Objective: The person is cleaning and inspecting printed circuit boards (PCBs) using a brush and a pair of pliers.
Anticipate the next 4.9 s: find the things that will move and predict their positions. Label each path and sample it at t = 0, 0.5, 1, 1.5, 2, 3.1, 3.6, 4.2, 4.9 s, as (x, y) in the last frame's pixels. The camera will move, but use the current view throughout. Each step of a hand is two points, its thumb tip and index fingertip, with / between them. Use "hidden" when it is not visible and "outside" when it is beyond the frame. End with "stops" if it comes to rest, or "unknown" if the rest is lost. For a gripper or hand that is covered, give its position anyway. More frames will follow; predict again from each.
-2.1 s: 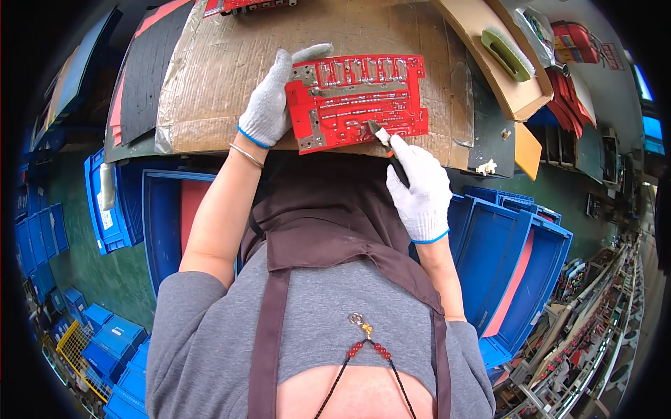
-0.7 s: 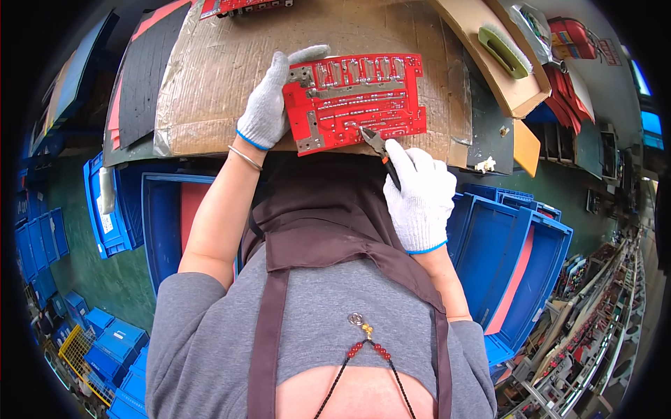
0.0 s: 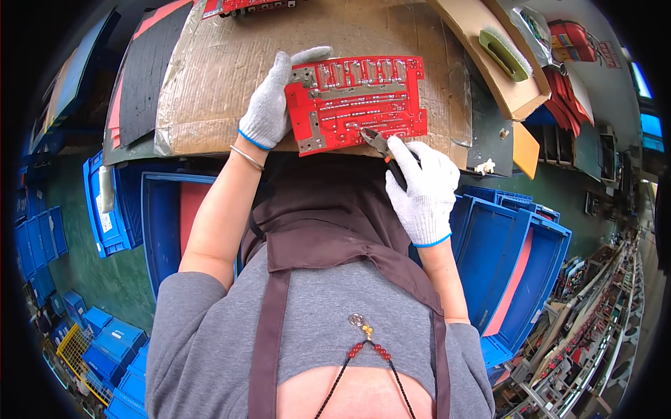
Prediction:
red circuit board: (356, 103) (356, 104) (356, 103) (357, 102) (358, 102) (416, 90) (281, 47) (237, 36) (237, 36)
cutting pliers with black and orange handles: (387, 155) (406, 151) (411, 158) (399, 205) (409, 194) (458, 112) (468, 154) (540, 289) (501, 275)
red circuit board with black cable: hidden hidden hidden hidden hidden hidden hidden (511, 275) (494, 257)
right hand: (393, 176)/(392, 140) (401, 169)/(409, 137) (408, 175)/(422, 145) (384, 221)/(377, 206) (399, 200)/(388, 188) (449, 130)/(443, 118) (452, 170)/(452, 156) (521, 289)/(528, 285) (490, 280)/(492, 276)

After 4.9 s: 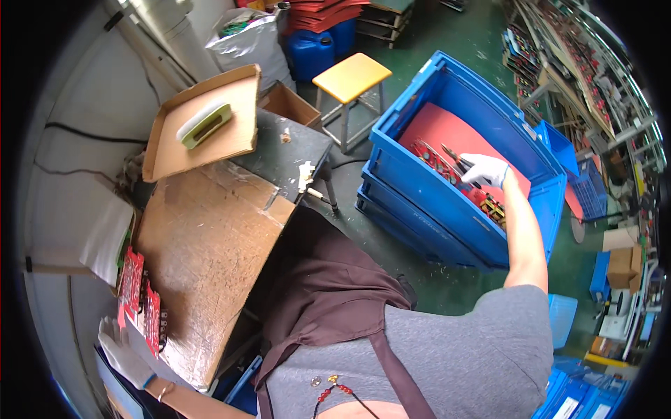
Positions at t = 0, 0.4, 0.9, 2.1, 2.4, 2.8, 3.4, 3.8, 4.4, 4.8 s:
cutting pliers with black and orange handles: (460, 162) (466, 134) (441, 54) (231, 190) (232, 193) (239, 218) (241, 215) (294, 172) (339, 184) (342, 173)
red circuit board with black cable: (437, 163) (447, 149) (403, 126) (225, 208) (230, 211) (229, 229) (229, 248) (216, 257) stops
small scrap of beige tape: hidden hidden hidden hidden hidden hidden (205, 207) (264, 147) (318, 175) (317, 165)
left hand: (97, 335)/(100, 320) (106, 327)/(109, 310) (127, 355)/(128, 336) (208, 221)/(177, 196) (216, 223)/(181, 197) (219, 243)/(179, 206) (226, 264)/(174, 214) (212, 278)/(165, 222) (206, 267)/(164, 222) (206, 267)/(165, 221)
right hand: (460, 179)/(458, 173) (473, 157)/(470, 147) (453, 76)/(437, 56) (258, 198)/(216, 180) (259, 198)/(217, 182) (253, 238)/(234, 230) (258, 245)/(242, 237) (303, 206)/(287, 192) (355, 201)/(345, 178) (357, 187)/(346, 165)

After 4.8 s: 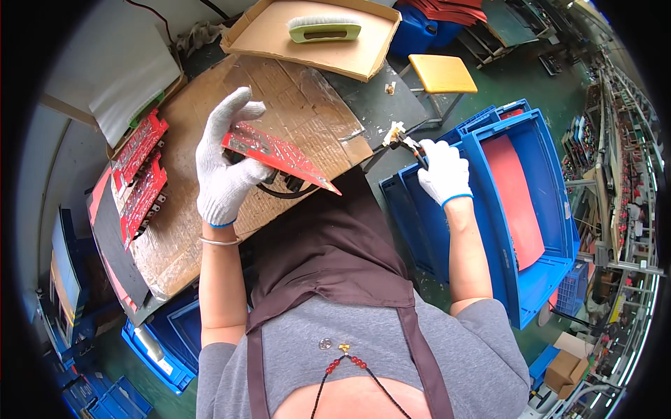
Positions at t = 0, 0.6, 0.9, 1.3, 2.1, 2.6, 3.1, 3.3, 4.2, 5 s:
cutting pliers with black and orange handles: (416, 151) (415, 143) (408, 163) (395, 180) (423, 148) (414, 157) (389, 150) (294, 157) (258, 171) (387, 137)
red circuit board with black cable: (278, 157) (285, 154) (289, 146) (293, 145) (247, 157) (232, 181) (247, 170) stops
left hand: (275, 166)/(242, 93) (279, 156)/(251, 89) (278, 146)/(253, 85) (286, 146)/(262, 83) (227, 159)/(210, 99) (188, 208)/(195, 187) (183, 181)/(212, 175) (187, 179)/(207, 177) (205, 192)/(191, 173) (175, 190)/(203, 173)
right hand: (422, 171)/(423, 147) (420, 162)/(421, 139) (413, 179)/(405, 142) (416, 190)/(390, 152) (425, 169)/(426, 145) (416, 175)/(415, 151) (379, 174)/(382, 139) (306, 180)/(285, 146) (272, 188)/(251, 159) (356, 155)/(358, 118)

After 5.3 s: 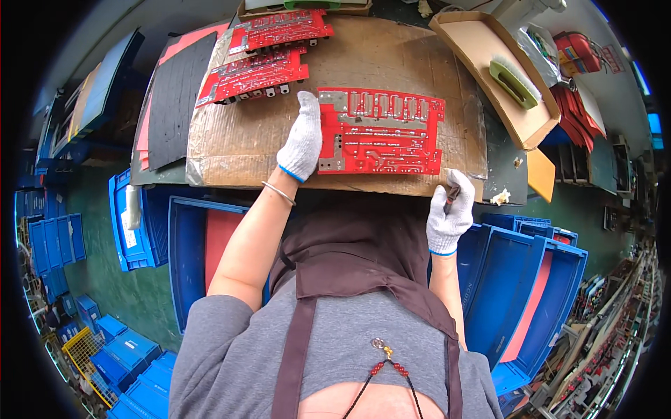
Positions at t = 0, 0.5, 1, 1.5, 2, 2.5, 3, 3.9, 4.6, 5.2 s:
cutting pliers with black and orange handles: (452, 195) (444, 176) (385, 170) (384, 162) stops
left hand: (307, 101)/(321, 91) (302, 95)/(346, 91) (300, 110)/(337, 101) (304, 113)/(340, 102) (308, 114)/(340, 103) (311, 115)/(340, 104) (311, 115)/(340, 104) (311, 117)/(340, 104) stops
right hand: (441, 189)/(453, 173) (422, 187)/(445, 165) (383, 197)/(397, 153) (381, 190)/(393, 147) (379, 186)/(391, 147) (379, 183)/(389, 151) (381, 186)/(390, 148) (385, 186)/(396, 148) (382, 186)/(391, 146) (377, 188)/(390, 152)

